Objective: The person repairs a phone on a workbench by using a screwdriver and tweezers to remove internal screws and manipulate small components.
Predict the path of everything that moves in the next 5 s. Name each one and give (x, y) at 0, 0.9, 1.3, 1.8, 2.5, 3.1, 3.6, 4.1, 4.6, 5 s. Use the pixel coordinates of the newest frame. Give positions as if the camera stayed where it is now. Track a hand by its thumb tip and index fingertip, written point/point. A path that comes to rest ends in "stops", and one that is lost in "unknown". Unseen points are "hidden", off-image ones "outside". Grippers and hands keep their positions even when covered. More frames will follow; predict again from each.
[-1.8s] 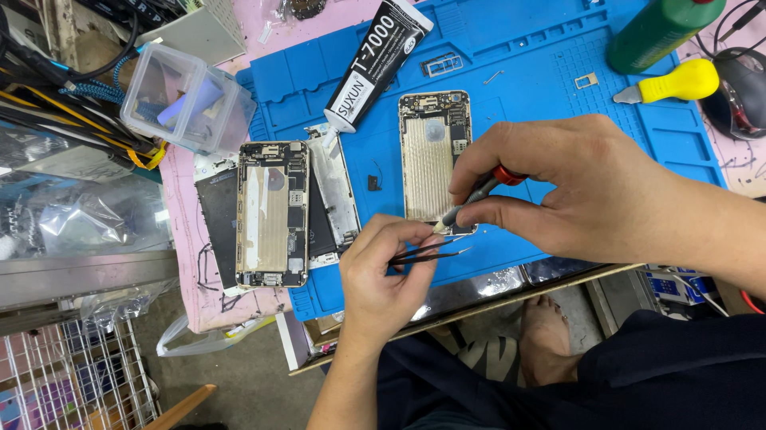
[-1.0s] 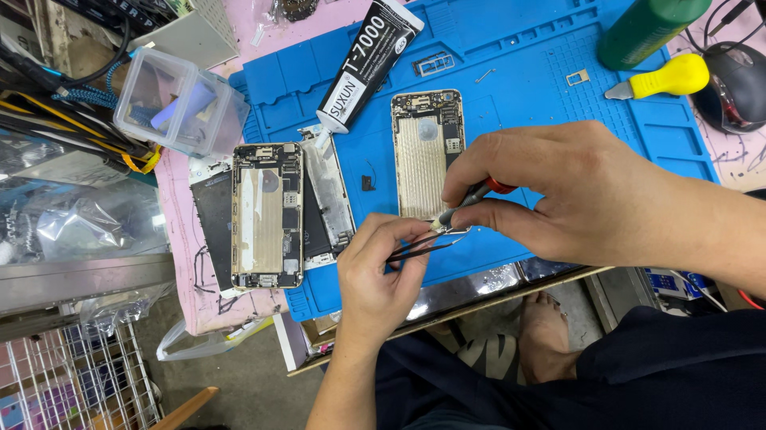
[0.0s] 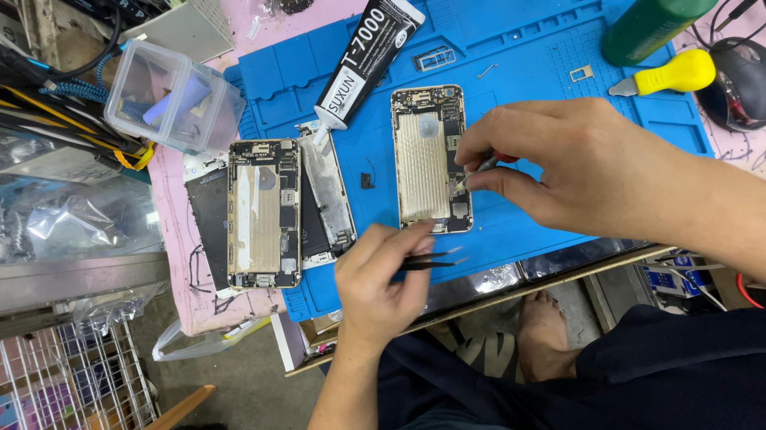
red-capped precision screwdriver: (486, 165) (482, 169) (478, 174) (487, 175) (490, 174) (493, 174) (494, 176) (470, 191) hidden hidden
black curved tweezers: (425, 262) (449, 255) stops
left hand: (427, 238)/(427, 220) (442, 257)/(452, 220) (444, 255)/(454, 220) (444, 257)/(454, 220) (444, 255)/(453, 221) (444, 253)/(452, 220) (446, 253)/(453, 220) (443, 256)/(452, 221) (446, 257)/(453, 220) (450, 257)/(458, 220)
right hand: (479, 188)/(472, 159) (475, 192)/(464, 161) (464, 197)/(482, 171) (476, 193)/(482, 172) (484, 194)/(491, 176) (487, 196)/(489, 176) (486, 195)/(493, 175) (487, 203)/(482, 181) (485, 195)/(463, 176) (480, 187)/(473, 172)

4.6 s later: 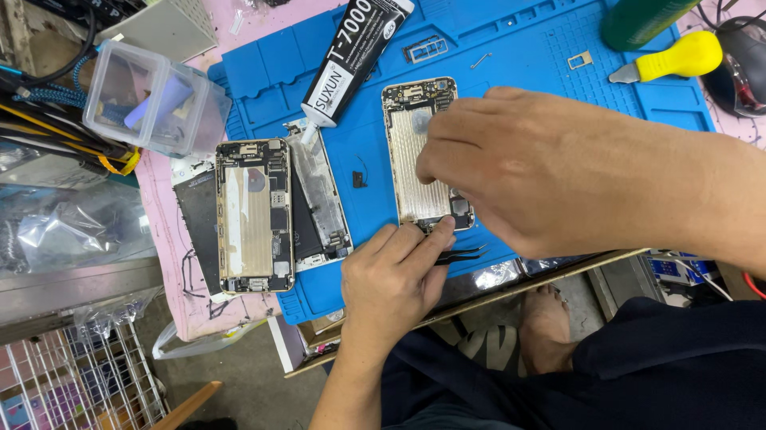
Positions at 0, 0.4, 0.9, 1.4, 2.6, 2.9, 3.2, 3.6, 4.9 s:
red-capped precision screwdriver: hidden hidden hidden (686, 135) (515, 127) (535, 139) (532, 157) (547, 168) (544, 192)
black curved tweezers: (448, 257) (449, 255) (450, 257) (442, 219) (440, 243) (398, 231) (409, 223) (405, 231) (414, 251)
left hand: (444, 256)/(451, 219) (448, 257)/(456, 219) (455, 253)/(460, 221) (446, 222)/(452, 195) (457, 247)/(452, 221) (420, 232)/(412, 204) (421, 232)/(413, 206) (415, 239)/(401, 204) (436, 253)/(423, 238)
right hand: (482, 195)/(459, 176) (476, 187)/(469, 171) (450, 176)/(440, 149) (726, 159)/(731, 104) (518, 142)/(518, 125) (542, 156)/(545, 134) (540, 175)/(546, 151) (559, 181)/(567, 163) (548, 192)/(551, 186)

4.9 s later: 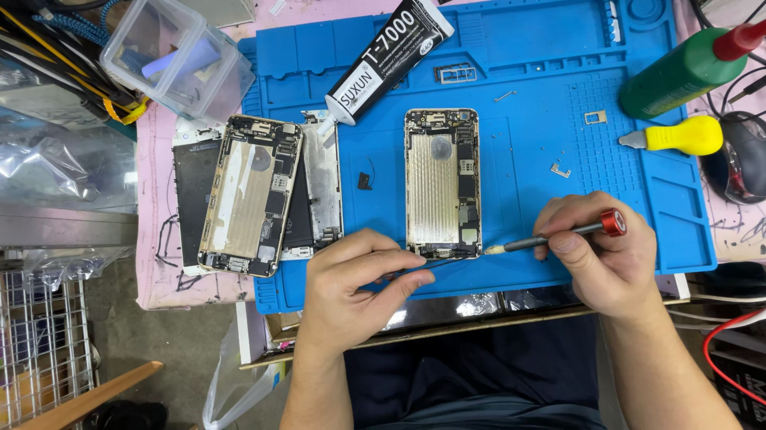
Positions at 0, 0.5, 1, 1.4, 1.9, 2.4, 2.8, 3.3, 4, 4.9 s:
red-capped precision screwdriver: (551, 238) (550, 240) (549, 242) (550, 242) (558, 232) (709, 196) (681, 193) (660, 174) (655, 181) (589, 306)
black curved tweezers: (407, 270) (397, 273) (390, 271) (386, 270) (390, 268) (394, 247) (388, 251) (379, 248) (343, 259) (449, 333)
left hand: (429, 278)/(419, 258) (421, 271)/(414, 259) (411, 268)/(406, 258) (408, 264)/(402, 257) (414, 268)/(408, 260) (406, 258)/(390, 235) (406, 262)/(383, 242) (395, 257)/(372, 241) (343, 248)/(323, 241) (484, 330)/(485, 325)
right hand: (555, 239)/(558, 233) (552, 240)/(554, 235) (552, 243)/(554, 237) (552, 241)/(554, 237) (571, 223)/(570, 222) outside/(729, 198) (734, 178)/(709, 191) (692, 162)/(690, 170) (688, 174)/(687, 176) (618, 301)/(607, 295)

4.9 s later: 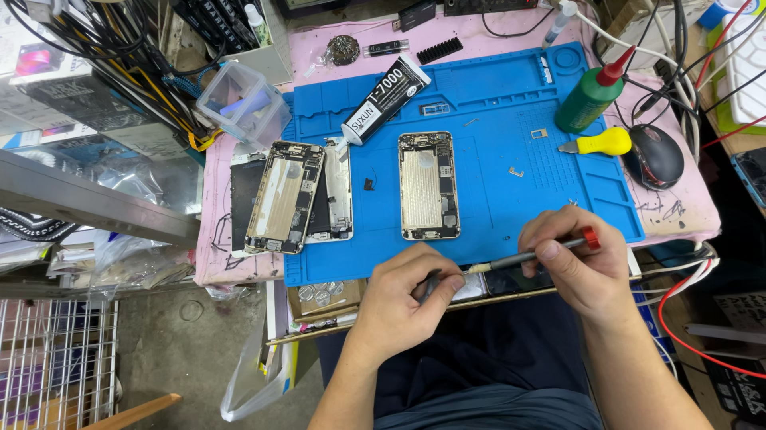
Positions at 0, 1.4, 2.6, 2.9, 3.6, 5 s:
red-capped precision screwdriver: (529, 256) (488, 210) (510, 202) (508, 206) (508, 211) (509, 204)
black curved tweezers: (430, 287) (400, 241) (434, 255) (447, 259) (437, 249) (358, 205)
left hand: (456, 282)/(456, 278) (412, 240)/(404, 231) (441, 254)/(442, 237) (451, 255)/(456, 243) (452, 245)/(448, 241) (367, 213)/(344, 173)
right hand: (546, 247)/(542, 248) (486, 215)/(489, 199) (518, 198)/(520, 181) (515, 201)/(516, 185) (515, 212)/(519, 194) (513, 203)/(517, 169)

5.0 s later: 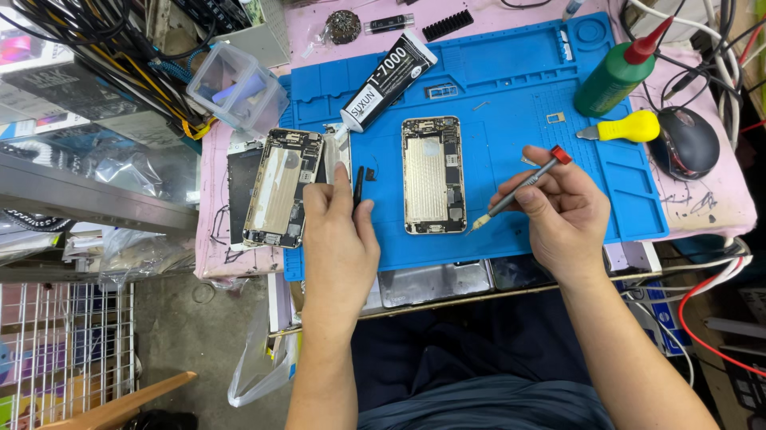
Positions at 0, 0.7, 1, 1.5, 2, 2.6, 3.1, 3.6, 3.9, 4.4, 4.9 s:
red-capped precision screwdriver: (518, 191) (514, 186) (505, 187) (502, 190) (478, 217) (516, 190) (522, 188) (522, 194) (517, 200) (518, 198) (514, 195)
left hand: (367, 201)/(342, 159) (441, 241)/(446, 226) (439, 242)/(454, 220) (439, 242)/(454, 218) (435, 244)/(456, 217) (439, 243)/(454, 219) (451, 236)/(453, 212) (467, 229)/(458, 227) (458, 226)/(452, 227) (462, 225)/(455, 221) (440, 245)/(450, 224)
right hand: (523, 191)/(528, 153) (511, 187)/(552, 134) (501, 195)/(535, 142) (500, 200)/(528, 149) (468, 232)/(482, 202) (516, 194)/(555, 157) (522, 190)/(567, 152) (523, 197)/(569, 163) (518, 203)/(565, 175) (519, 201)/(566, 171) (511, 203)/(550, 161)

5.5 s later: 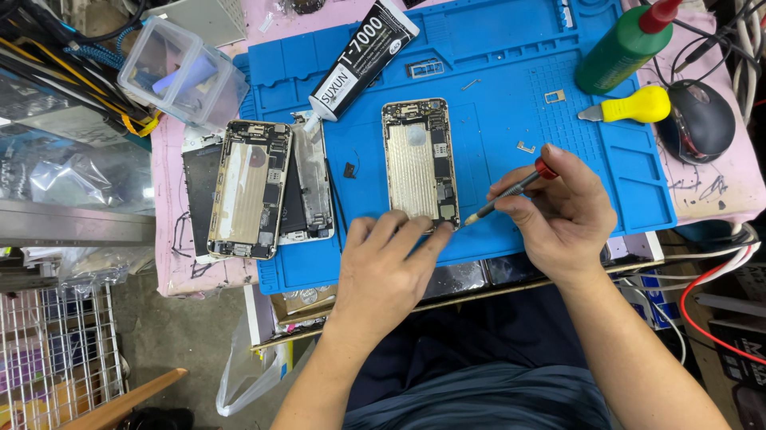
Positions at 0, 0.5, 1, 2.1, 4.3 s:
red-capped precision screwdriver: (509, 193) (499, 180) (496, 177) (493, 181) hidden
left hand: (434, 250)/(446, 224) (440, 237)/(438, 220) (440, 239)/(438, 223) (437, 238)/(435, 221) (425, 212)/(422, 206)
right hand: (501, 204)/(545, 147) (490, 184)/(530, 131) (490, 178)/(529, 129) (486, 182)/(523, 133) (322, 198)/(295, 172)

